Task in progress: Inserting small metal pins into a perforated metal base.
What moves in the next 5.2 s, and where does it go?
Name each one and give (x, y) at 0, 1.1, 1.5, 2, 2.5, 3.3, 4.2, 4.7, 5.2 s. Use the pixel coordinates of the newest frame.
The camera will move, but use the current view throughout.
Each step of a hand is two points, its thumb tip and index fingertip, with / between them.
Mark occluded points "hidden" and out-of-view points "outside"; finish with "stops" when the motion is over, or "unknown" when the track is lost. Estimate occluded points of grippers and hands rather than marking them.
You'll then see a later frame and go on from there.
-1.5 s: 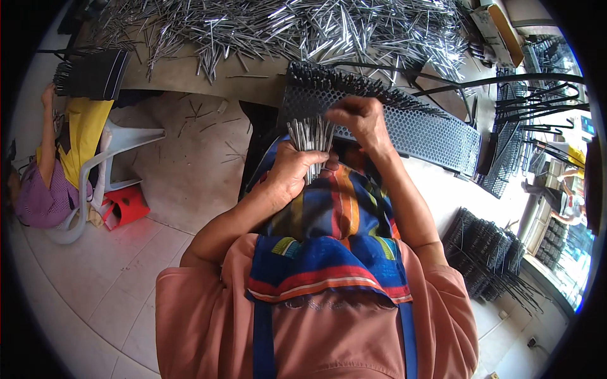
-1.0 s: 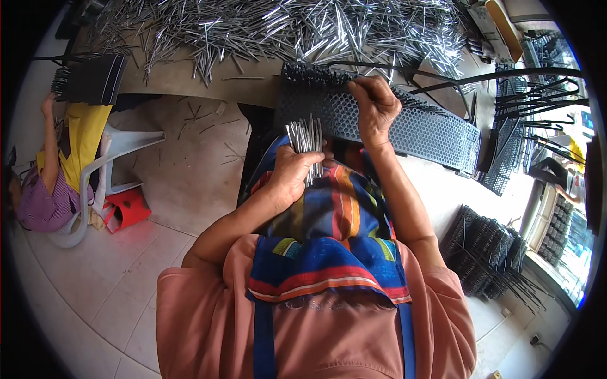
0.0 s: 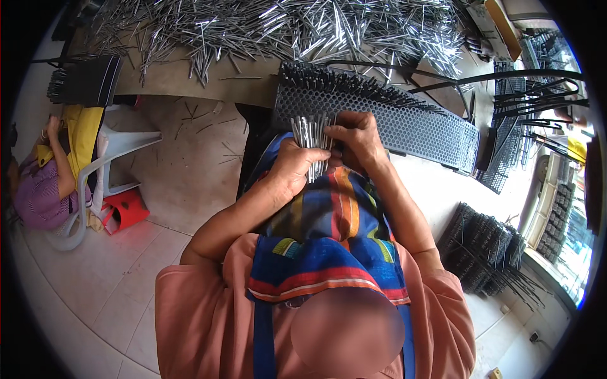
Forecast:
bundle of thin metal pins: (313, 142) (313, 142) (314, 139) (316, 156) (323, 149) (326, 143) (327, 139) (331, 144) (334, 150)
left hand: (328, 150)/(332, 141) (327, 151)/(331, 144) (328, 146)/(330, 138) (326, 166)/(332, 158) (335, 157)/(339, 152) (341, 149)/(344, 143) (343, 147)/(345, 137) (342, 152)/(348, 146) (345, 157)/(349, 156)
right hand: (332, 125)/(335, 126) (352, 90)/(354, 84) (345, 107)/(346, 102) (376, 98)/(379, 96) (370, 94)/(373, 91) (359, 94)/(361, 86) (361, 104)/(362, 95) (392, 98)/(395, 97) (375, 97)/(379, 93)

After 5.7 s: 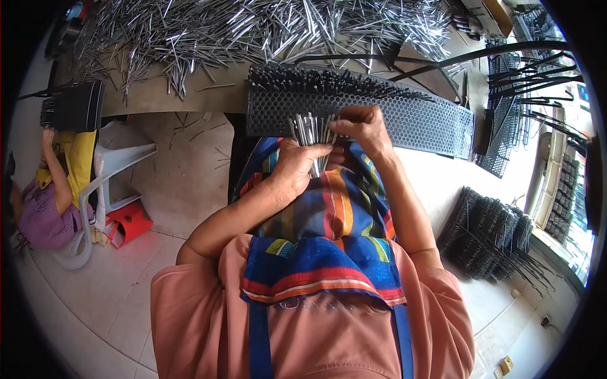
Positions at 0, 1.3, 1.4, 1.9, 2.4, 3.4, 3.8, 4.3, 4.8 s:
bundle of thin metal pins: (313, 139) (324, 137) (326, 135) (328, 143) (329, 150) (339, 142) (341, 142) (349, 138) (333, 138)
left hand: (329, 145)/(333, 137) (340, 141)/(343, 135) (341, 140)/(343, 134) (340, 149)/(346, 143) (339, 158)/(345, 153) (350, 149)/(354, 144) (355, 149)/(357, 148) (365, 144)/(367, 139) (347, 142)/(353, 140)
right hand: (337, 121)/(339, 116) (365, 98)/(366, 89) (366, 103)/(370, 94) (387, 95)/(390, 94) (371, 98)/(372, 93) (390, 98)/(394, 95) (383, 101)/(386, 97) (365, 132)/(366, 131) (408, 105)/(408, 103)

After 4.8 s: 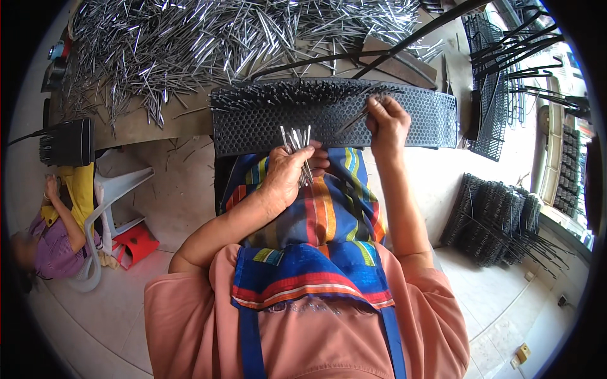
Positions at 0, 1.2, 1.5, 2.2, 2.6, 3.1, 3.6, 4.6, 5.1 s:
bundle of thin metal pins: (299, 149) (308, 172) (309, 175) (318, 154) (309, 141) (328, 150) (328, 139) (333, 139) (339, 140)
left hand: (313, 150)/(321, 147) (319, 182)/(324, 175) (317, 190)/(324, 184) (329, 163)/(333, 158) (325, 148)/(329, 142) (338, 160)/(342, 154) (343, 146)/(345, 139) (348, 146)/(353, 139) (347, 148)/(351, 143)
right hand: (372, 101)/(372, 99) (326, 169)/(327, 176) (349, 144)/(350, 149) (355, 98)/(357, 100) (346, 132)/(346, 138) (348, 132)/(351, 137) (370, 92)/(375, 89) (360, 125)/(363, 127) (375, 98)/(377, 92)

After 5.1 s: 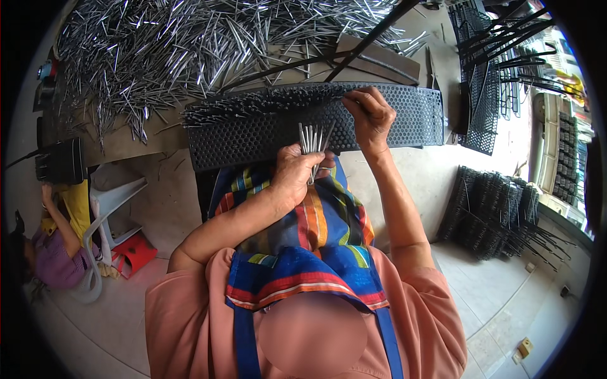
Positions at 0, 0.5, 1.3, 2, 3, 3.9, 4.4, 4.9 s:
right hand: (348, 101)/(350, 94) (349, 95)/(349, 84) (353, 93)/(351, 68) (340, 124)/(342, 112) (358, 92)/(360, 87) (359, 95)/(356, 84) (358, 97)/(353, 85) (355, 119)/(355, 123)

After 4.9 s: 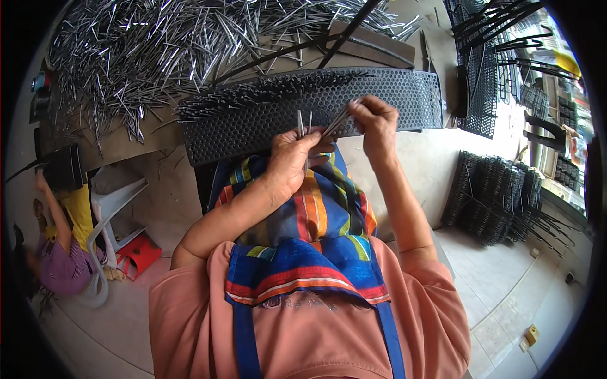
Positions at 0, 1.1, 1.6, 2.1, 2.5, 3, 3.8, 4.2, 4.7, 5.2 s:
bundle of thin metal pins: (306, 132) (305, 149) (301, 139) (309, 133) (315, 131) (319, 137) (319, 132) (314, 134) (311, 132) (316, 127)
left hand: (319, 135)/(326, 132) (316, 156)/(321, 153) (312, 146)/(317, 140) (317, 140)/(323, 135) (323, 137)/(331, 132) (325, 142)/(334, 134) (323, 134)/(335, 135) (318, 136)/(330, 136) (314, 138)/(322, 138) (320, 133)/(328, 130)
right hand: (351, 104)/(351, 108) (334, 88)/(335, 82) (332, 88)/(334, 82) (359, 78)/(363, 77) (349, 79)/(353, 74) (352, 79)/(356, 71) (346, 84)/(346, 81) (328, 104)/(329, 93) (345, 85)/(347, 79) (343, 103)/(349, 99)

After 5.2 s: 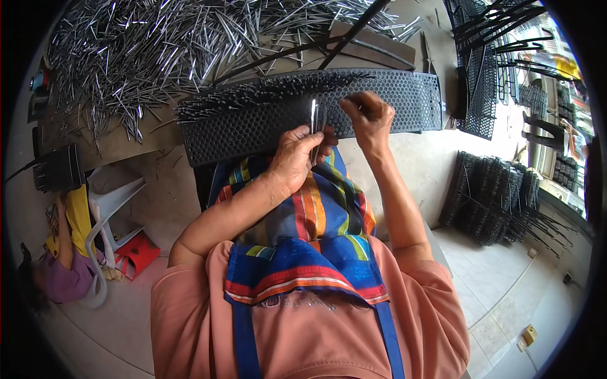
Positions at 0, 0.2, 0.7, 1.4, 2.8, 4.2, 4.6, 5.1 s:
bundle of thin metal pins: (316, 128) (327, 132) (331, 131) (322, 128) (317, 131) hidden hidden hidden
left hand: (320, 133)/(328, 131) (330, 137)/(341, 138) (334, 135)/(346, 145) (325, 137)/(331, 137) (327, 144)/(335, 143) (259, 124)/(269, 114) (186, 87)/(163, 54) (191, 72)/(173, 36)
right hand: (343, 103)/(349, 99) (331, 126)/(334, 127) (335, 122)/(337, 124) (348, 110)/(345, 109) (353, 88)/(354, 81) (331, 118)/(336, 115) (325, 119)/(328, 114) (327, 121)/(327, 117)

